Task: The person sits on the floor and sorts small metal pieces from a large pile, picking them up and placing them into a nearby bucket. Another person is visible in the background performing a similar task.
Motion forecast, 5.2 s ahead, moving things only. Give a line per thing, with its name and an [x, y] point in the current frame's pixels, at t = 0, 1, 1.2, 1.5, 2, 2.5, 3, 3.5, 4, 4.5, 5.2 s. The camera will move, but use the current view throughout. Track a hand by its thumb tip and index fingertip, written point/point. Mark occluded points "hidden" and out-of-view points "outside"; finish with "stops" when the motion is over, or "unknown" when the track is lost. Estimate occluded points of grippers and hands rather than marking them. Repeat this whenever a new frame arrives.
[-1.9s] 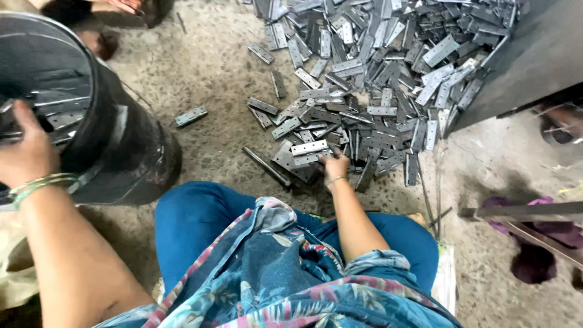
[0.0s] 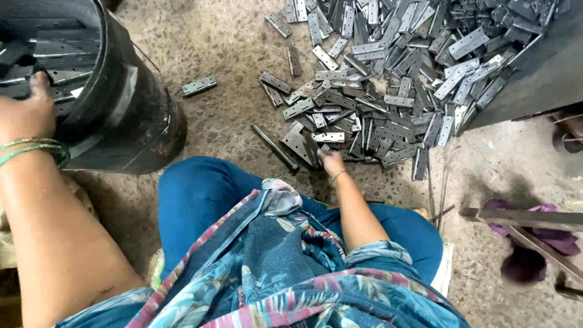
steel butt hinge: [312, 150] [309, 150] [304, 140] [311, 141] [308, 148] [312, 152] [306, 126] [301, 127] [307, 131] [308, 146] [315, 139]
right hand: [319, 145]/[318, 144] [309, 155]/[311, 152] [310, 154]/[310, 150] [313, 152]/[315, 148] [315, 155]/[318, 152] [317, 156]/[321, 154] [320, 136]/[320, 129] [319, 137]/[317, 131] [327, 140]/[322, 137] [325, 149]/[318, 132] [329, 151]/[323, 132]

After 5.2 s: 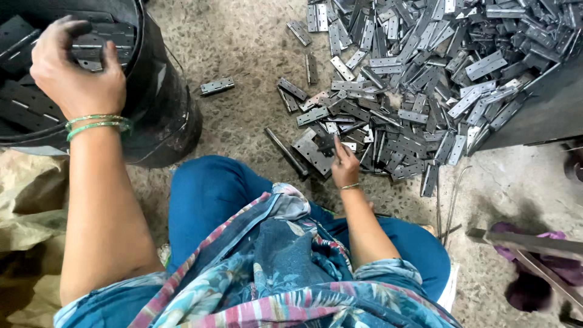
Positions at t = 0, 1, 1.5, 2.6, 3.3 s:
steel butt hinge: [326, 143] [323, 138] [320, 149] [333, 156] [328, 145]
left hand: [103, 60]/[91, 39] [110, 65]/[103, 48] [124, 55]/[106, 43] [151, 56]/[112, 41] [275, 128]/[263, 107]
right hand: [339, 156]/[334, 136] [331, 153]/[329, 133] [328, 160]/[326, 141] [334, 155]/[348, 142] [340, 147]/[339, 141]

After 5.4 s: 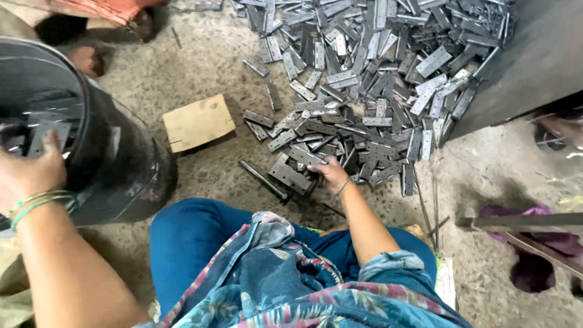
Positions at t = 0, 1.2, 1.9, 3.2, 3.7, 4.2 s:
steel butt hinge: [49, 138] [10, 154] stops
steel butt hinge: [307, 158] [284, 178] [296, 181] [276, 150] [272, 159] [287, 165]
left hand: [53, 148]/[25, 146] [53, 141]/[17, 138] [54, 141]/[20, 138] [267, 170]/[252, 150] [263, 165]/[259, 151] [258, 173]/[247, 160]
right hand: [311, 171]/[309, 162] [292, 171]/[290, 170] [296, 176]/[297, 178] [284, 169]/[284, 163] [294, 160]/[284, 157] [293, 170]/[301, 154]

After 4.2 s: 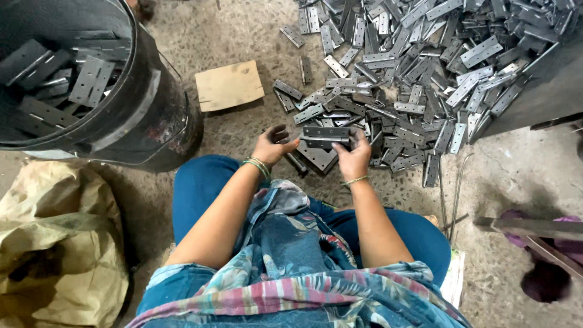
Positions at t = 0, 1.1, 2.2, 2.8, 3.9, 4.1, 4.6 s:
steel butt hinge: [325, 138] [307, 140] [320, 144] [323, 138] [327, 144] [328, 145] [317, 135]
left hand: [295, 141]/[285, 127] [279, 145]/[275, 135] [283, 144]/[280, 133] [290, 150]/[289, 136] [288, 144]/[285, 128] [292, 147]/[290, 129] [307, 149]/[298, 147]
right hand: [331, 143]/[342, 128] [326, 155]/[313, 134] [329, 156]/[322, 130] [327, 154]/[322, 129] [329, 155]/[324, 130] [331, 156]/[323, 132] [316, 145]/[316, 124]

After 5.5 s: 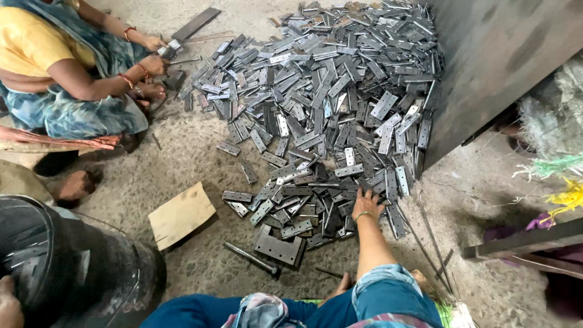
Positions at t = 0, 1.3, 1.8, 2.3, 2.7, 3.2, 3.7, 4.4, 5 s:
steel butt hinge: hidden [312, 206] [291, 241] [288, 226] [293, 213] [285, 241] [282, 236] [292, 230] [290, 239]
right hand: [361, 212]/[363, 188] [311, 217]/[315, 205] [287, 241]/[292, 231] [289, 228]/[294, 223] [298, 217]/[300, 211] [290, 236]/[289, 228] [287, 242]/[285, 235] [292, 235]/[295, 230] [291, 238]/[291, 228]

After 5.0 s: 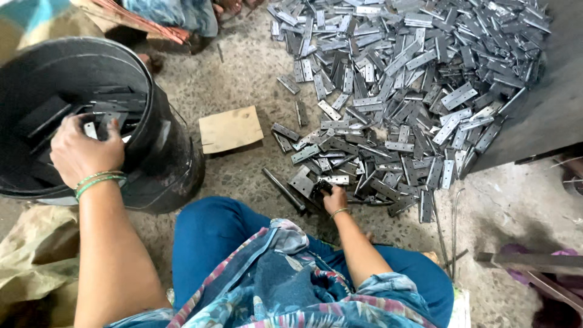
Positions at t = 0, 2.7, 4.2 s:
steel butt hinge: [321, 190] [78, 146] [81, 147]
steel butt hinge: hidden [353, 180] [315, 194]
left hand: [110, 126]/[92, 123] [95, 145]/[71, 144] [96, 142]/[81, 140]
right hand: [322, 190]/[325, 181] [347, 187]/[349, 177] [316, 192]/[320, 194]

